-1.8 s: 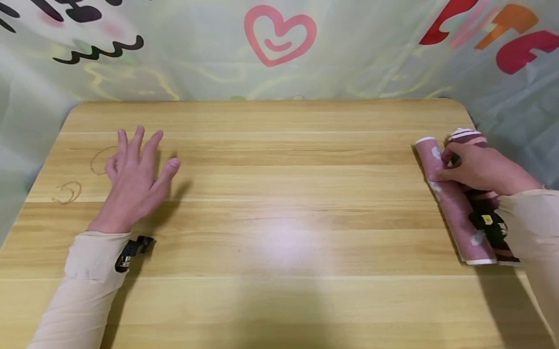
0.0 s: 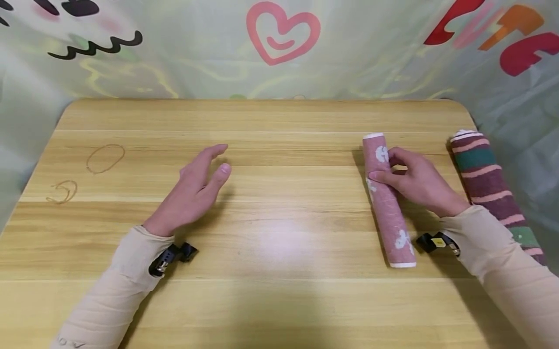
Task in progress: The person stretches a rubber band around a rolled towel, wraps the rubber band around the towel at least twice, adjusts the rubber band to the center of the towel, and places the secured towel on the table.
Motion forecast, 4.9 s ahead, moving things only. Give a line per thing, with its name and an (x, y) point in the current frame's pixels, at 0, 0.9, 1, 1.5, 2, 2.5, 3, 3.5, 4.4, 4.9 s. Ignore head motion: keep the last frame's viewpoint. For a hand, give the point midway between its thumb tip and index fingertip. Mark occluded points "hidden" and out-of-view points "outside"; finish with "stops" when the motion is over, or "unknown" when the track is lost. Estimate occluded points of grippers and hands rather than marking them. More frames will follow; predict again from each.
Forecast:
rolled pink towel with white pattern: (388, 201) (342, 197) (340, 198) (321, 193) (306, 190) (300, 188) stops
left hand: (232, 154) (280, 171) (286, 174) (307, 186) (306, 181) (298, 175) (299, 179) (294, 178) (221, 121) (171, 114)
right hand: (381, 170) (343, 165) (339, 164) (323, 161) (307, 157) (299, 153) stops

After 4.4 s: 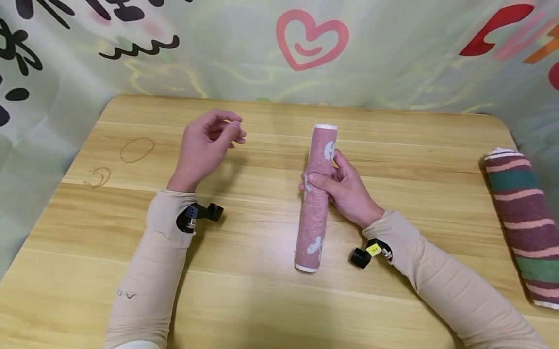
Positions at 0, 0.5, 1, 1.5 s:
left hand: (245, 122) (199, 113) (174, 121) (157, 130)

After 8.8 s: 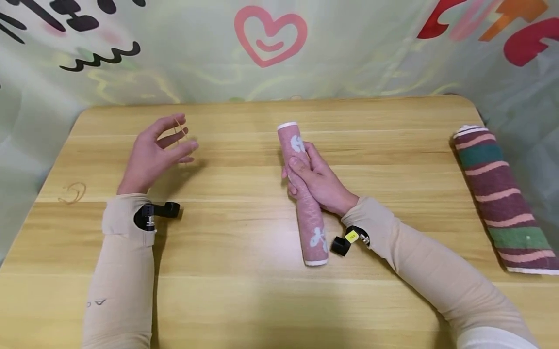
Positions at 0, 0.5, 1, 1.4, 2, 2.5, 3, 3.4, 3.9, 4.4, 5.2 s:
thin orange rubber band: (177, 133) (211, 140) (241, 137) (267, 141) (287, 133) (295, 141) (295, 142) (289, 147) (297, 146) (301, 142) (296, 150)
left hand: (195, 131) (225, 141) (257, 141) (282, 144) (302, 138) (305, 144) (302, 144) (300, 139) (290, 134) (277, 138) (281, 179)
right hand: (294, 152) (293, 152) (293, 154) (293, 153) (292, 154) (288, 158) (289, 159) (292, 156) (302, 146) (306, 141) (311, 140)

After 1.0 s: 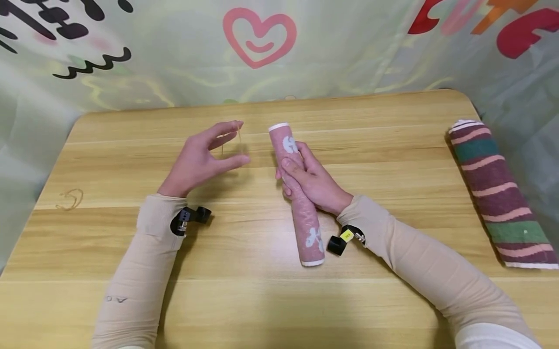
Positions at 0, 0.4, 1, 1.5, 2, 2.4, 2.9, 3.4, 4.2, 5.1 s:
thin orange rubber band: (233, 139) (260, 142) (279, 134) (287, 141) (288, 143) (281, 147) (289, 146) (293, 142) (288, 150) (290, 144)
left hand: (249, 143) (274, 144) (294, 138) (297, 144) (294, 144) (292, 139) (282, 135) (270, 139) (274, 180) (297, 154)
right hand: (286, 154) (286, 154) (285, 155) (281, 159) (282, 159) (285, 157) (295, 146) (299, 141) stops

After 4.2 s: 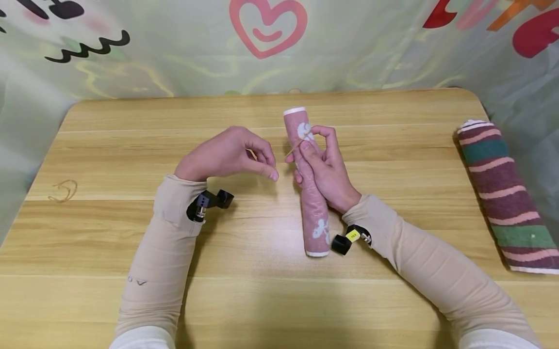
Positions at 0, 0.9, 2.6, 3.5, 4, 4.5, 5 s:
thin orange rubber band: (295, 146) (299, 140) (286, 169) (287, 139) (299, 134) (280, 133) (283, 133)
left hand: (279, 177) (306, 151) (326, 129) (305, 114) (299, 117) (298, 126) (296, 132)

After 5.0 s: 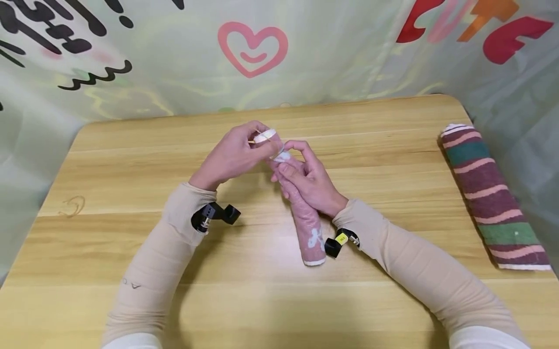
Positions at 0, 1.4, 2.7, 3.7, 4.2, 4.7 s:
thin orange rubber band: (270, 143) (276, 156) (285, 146) stops
left hand: (282, 142) (276, 143) (273, 138) (281, 153) (278, 150) (276, 153)

